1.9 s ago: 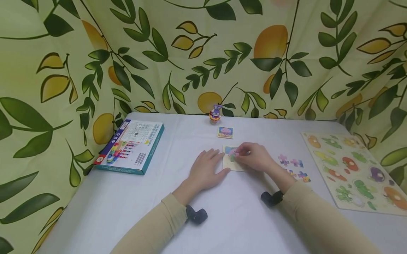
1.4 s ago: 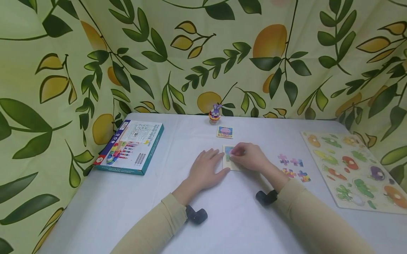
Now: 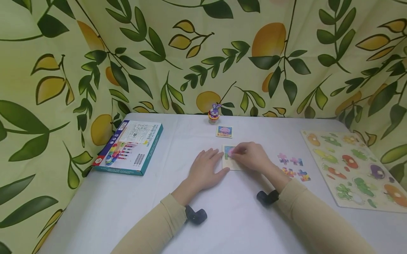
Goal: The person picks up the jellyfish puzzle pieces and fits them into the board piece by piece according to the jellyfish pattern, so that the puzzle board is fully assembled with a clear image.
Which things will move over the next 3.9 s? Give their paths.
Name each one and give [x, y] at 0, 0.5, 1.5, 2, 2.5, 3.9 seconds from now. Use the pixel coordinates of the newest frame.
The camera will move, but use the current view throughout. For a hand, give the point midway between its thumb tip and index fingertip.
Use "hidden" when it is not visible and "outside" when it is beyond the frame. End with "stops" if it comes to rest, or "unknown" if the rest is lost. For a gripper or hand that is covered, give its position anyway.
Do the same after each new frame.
right hand: [235, 155] [248, 153] [278, 151] [285, 156] stops

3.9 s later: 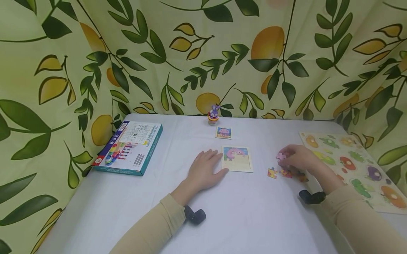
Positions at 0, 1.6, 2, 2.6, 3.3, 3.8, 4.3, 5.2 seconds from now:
pink jigsaw piece: [280, 157] [262, 152] [256, 152] [250, 151] [241, 153] [239, 154] [238, 156] [237, 157]
right hand: [283, 160] [263, 154] [258, 154] [251, 152] [244, 153] [243, 155] stops

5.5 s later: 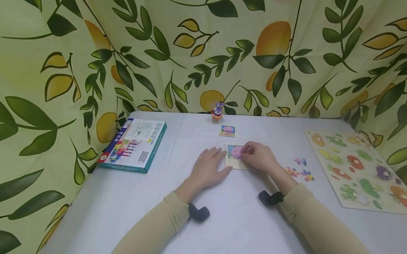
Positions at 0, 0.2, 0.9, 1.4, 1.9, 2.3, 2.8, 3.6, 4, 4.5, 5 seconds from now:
right hand: [245, 154] [244, 155] [247, 153] [253, 154] [264, 155] [270, 154] [278, 153] [294, 152] [299, 152] [304, 154] [307, 160]

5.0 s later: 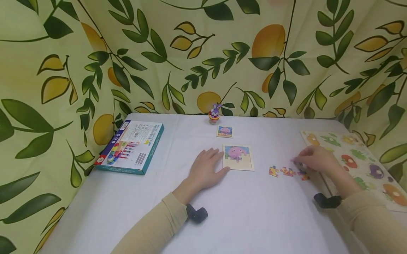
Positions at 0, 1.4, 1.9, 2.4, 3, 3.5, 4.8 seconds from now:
pink and blue jigsaw piece: [296, 162] [289, 160] [285, 158] [280, 157] [273, 157] [265, 158] [254, 158]
right hand: [303, 160] [297, 160] [290, 157] [285, 157] [279, 156] [269, 159] [258, 159]

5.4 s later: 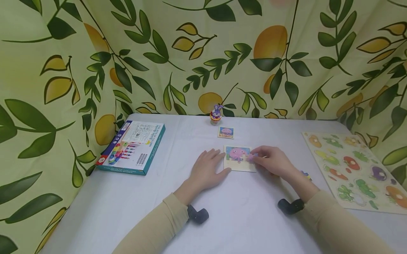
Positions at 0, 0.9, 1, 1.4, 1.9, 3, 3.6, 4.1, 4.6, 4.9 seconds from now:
right hand: [254, 158] [251, 156] [251, 156] [251, 156] [251, 156] [250, 157] [260, 162] [268, 165] [273, 166] [274, 169]

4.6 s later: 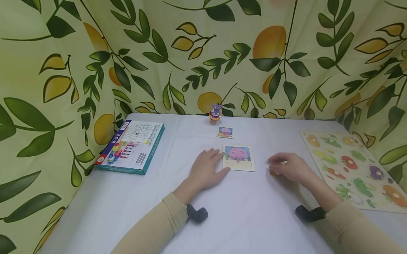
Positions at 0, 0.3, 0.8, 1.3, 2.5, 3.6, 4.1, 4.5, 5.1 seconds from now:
yellow and orange jigsaw piece: hidden hidden [273, 171] [274, 171] [259, 168] [249, 165] [245, 165] [242, 165] [238, 165]
right hand: [272, 166] [273, 169] [276, 172] [276, 173] [262, 166] [252, 164] [250, 162] [248, 162] [244, 162]

